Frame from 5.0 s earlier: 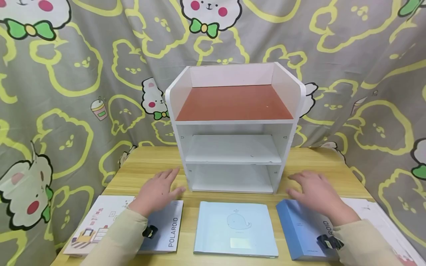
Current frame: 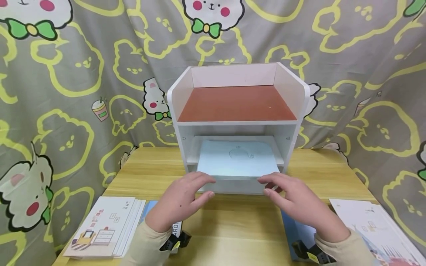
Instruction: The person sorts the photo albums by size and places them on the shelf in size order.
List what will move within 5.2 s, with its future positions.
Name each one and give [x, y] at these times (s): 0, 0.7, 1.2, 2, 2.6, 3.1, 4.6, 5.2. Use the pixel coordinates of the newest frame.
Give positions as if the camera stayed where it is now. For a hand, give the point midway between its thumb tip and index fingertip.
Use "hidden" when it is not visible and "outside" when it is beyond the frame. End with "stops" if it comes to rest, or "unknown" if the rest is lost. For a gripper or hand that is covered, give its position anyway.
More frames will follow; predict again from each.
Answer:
light blue whale photo album: [238, 159] [238, 149] stops
blue Polaroid photo album: [156, 223] [156, 223] [156, 223] [156, 223] [156, 223] [168, 228] [240, 223] [231, 221]
left hand: [216, 189] [218, 184] [218, 183] [217, 184] [203, 193] [169, 219] [235, 210] [217, 209]
right hand: [261, 187] [260, 177] [257, 176] [257, 177] [255, 185] [252, 207] [248, 207] [244, 221]

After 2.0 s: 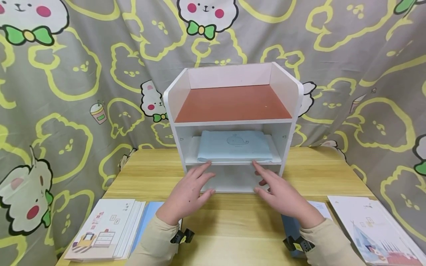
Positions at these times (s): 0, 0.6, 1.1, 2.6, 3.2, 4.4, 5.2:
blue Polaroid photo album: [152, 223] [152, 223] [166, 227] [235, 220] [226, 218] [209, 196] [206, 192]
left hand: [215, 183] [201, 192] [169, 219] [234, 209] [216, 208] [200, 197] [196, 193]
right hand: [254, 175] [252, 183] [250, 205] [246, 206] [242, 219] [230, 212] [227, 217]

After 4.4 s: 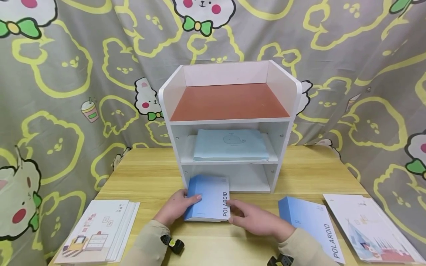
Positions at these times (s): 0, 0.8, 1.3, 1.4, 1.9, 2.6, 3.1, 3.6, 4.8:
blue Polaroid photo album: [208, 198] [206, 193] [208, 184] [208, 183] [208, 182] [208, 180] stops
left hand: [196, 197] [192, 193] [189, 195] [186, 195] [207, 210] [208, 203] [207, 201] [205, 197] [138, 201]
right hand: [227, 212] [224, 217] [225, 211] [226, 212] [226, 208] [223, 203] [221, 202] [220, 201] [233, 217]

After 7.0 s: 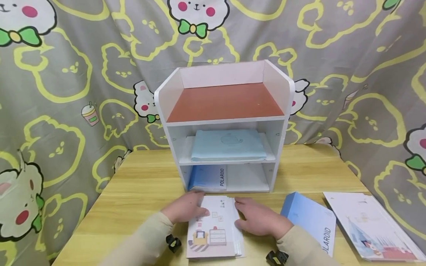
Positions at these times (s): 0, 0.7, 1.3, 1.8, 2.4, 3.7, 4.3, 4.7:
white album with living room illustration: [215, 227] [220, 224] [222, 223] [220, 223] [213, 191] [196, 129] [191, 113] [192, 111]
left hand: [208, 205] [199, 204] [210, 215] [209, 211] [195, 178] [168, 142] stops
right hand: [235, 214] [238, 196] [241, 195] [234, 200] [236, 191] [233, 162] [214, 148] [219, 151]

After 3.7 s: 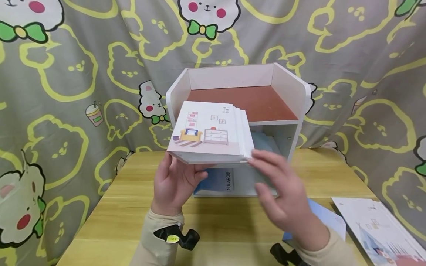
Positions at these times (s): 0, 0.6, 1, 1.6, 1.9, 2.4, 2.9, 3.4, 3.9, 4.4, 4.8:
white album with living room illustration: [210, 132] [204, 115] [204, 112] [205, 106] stops
blue Polaroid photo album: [322, 224] [322, 224] [322, 224] [322, 224] [322, 224] [322, 224] [322, 224] [322, 224] [312, 232] [298, 231] [267, 229]
left hand: [183, 144] [182, 140] [181, 143] [200, 148] [207, 149] [207, 151] [212, 156] [234, 198] [239, 217] stops
right hand: [253, 166] [230, 151] [235, 154] [232, 150] [230, 150] [230, 152] [256, 169] [285, 197] [298, 224] [280, 227] [246, 229]

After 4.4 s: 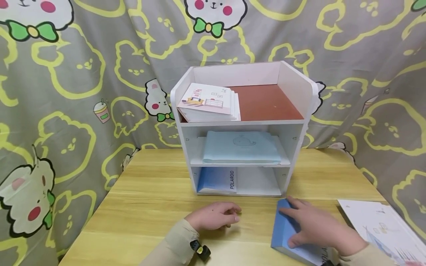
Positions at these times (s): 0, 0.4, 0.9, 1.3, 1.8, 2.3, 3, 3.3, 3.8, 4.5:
blue Polaroid photo album: [301, 233] [268, 230] [261, 227] [261, 226] [260, 228] [262, 225] [268, 209] [264, 208] [266, 198] [266, 186]
left hand: [242, 218] [241, 217] [238, 218] [239, 219] [239, 221] [239, 217] [253, 212] [251, 208] [247, 201] [251, 205]
right hand: [284, 228] [249, 229] [246, 219] [272, 211] [269, 214] [267, 206] [273, 187] [280, 186] [260, 235] [251, 219]

